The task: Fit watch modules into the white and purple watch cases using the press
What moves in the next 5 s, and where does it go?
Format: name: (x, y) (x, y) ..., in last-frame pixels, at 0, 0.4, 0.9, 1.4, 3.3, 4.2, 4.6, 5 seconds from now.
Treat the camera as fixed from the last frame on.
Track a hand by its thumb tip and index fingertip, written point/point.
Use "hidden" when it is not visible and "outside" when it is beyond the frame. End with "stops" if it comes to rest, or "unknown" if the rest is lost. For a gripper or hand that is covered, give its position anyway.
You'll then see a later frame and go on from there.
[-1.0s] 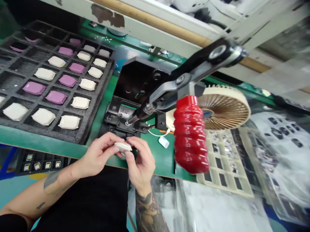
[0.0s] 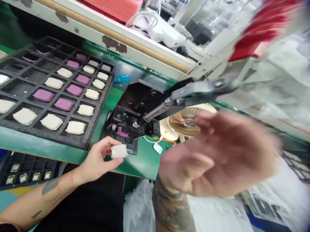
red-handled press lever: (186, 99) (209, 48) stops
white watch case with module: (119, 151) (119, 171) hidden hidden hidden hidden hidden hidden
purple watch case: (123, 133) (118, 132) (141, 149) (136, 149) (14, 80) (26, 88) stops
black tweezers: (169, 164) (169, 164) (169, 164) (169, 164) hidden hidden (173, 160) (153, 160)
left hand: (123, 161)/(120, 148) (117, 176)/(123, 161) (117, 139)/(123, 135) (120, 146)/(123, 134) (32, 97)/(43, 91) unknown

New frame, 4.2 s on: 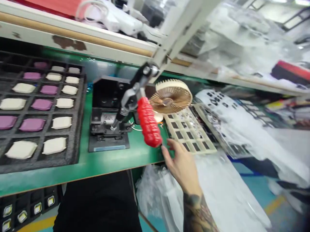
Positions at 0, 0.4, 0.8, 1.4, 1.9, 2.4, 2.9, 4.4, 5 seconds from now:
black tweezers: hidden (162, 140) (144, 147) (127, 151) (127, 148) (134, 141) (137, 162) (141, 172) (142, 156)
white watch case with module: hidden hidden (114, 149) (113, 148) (113, 149) (110, 148) (111, 150) (108, 149) (108, 148)
right hand: (163, 145)/(165, 139) (164, 147)/(158, 143) (142, 149)/(140, 146) (115, 154)/(118, 148) (116, 153)/(120, 145) (122, 158)/(122, 149) (131, 159)/(131, 155) (135, 169)/(131, 163) (137, 154)/(137, 150)

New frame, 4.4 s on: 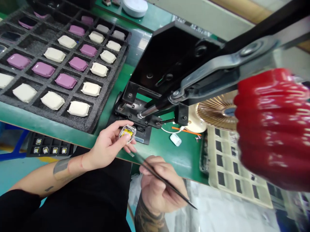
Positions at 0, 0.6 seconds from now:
black tweezers: (164, 180) (166, 161)
left hand: (132, 135)/(133, 124) (123, 129)/(133, 122)
right hand: (154, 171)/(152, 162) (160, 155)/(161, 151)

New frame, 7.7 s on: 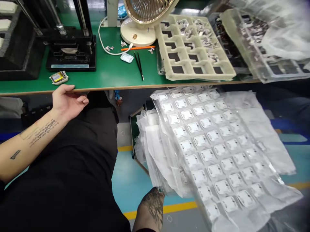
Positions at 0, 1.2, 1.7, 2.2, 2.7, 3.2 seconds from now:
white watch case with module: (59, 78) hidden (48, 69) (53, 50) (47, 45) (39, 36)
white watch back cover: hidden (173, 104) (175, 106) (132, 72) (59, 59) (55, 51)

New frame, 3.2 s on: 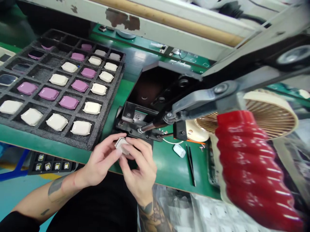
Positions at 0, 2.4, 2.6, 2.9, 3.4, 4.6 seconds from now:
white watch case with module: (122, 146) hidden (125, 167) (130, 160) (131, 159) (128, 161)
right hand: (121, 154)/(122, 147) (264, 150)/(263, 153) (278, 168)/(270, 167) (164, 157)/(168, 155) (147, 156)/(146, 155) (128, 164)/(136, 157)

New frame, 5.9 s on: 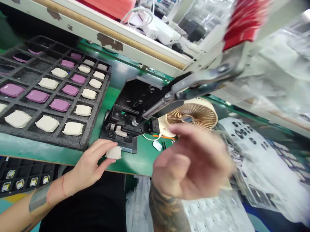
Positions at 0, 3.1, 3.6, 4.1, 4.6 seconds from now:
black tweezers: (164, 146) (178, 159) (157, 160) (149, 162) (155, 173)
white watch case with module: hidden (113, 164) (124, 150) (123, 150) (121, 147)
left hand: (112, 158)/(118, 146) (114, 168)/(121, 155) (128, 159)/(130, 144) (126, 159)/(128, 142) (125, 151)/(124, 139)
right hand: (161, 155)/(169, 140) (170, 165)/(169, 157) (150, 159)/(152, 155) (137, 159)/(139, 155) (147, 169)/(145, 163)

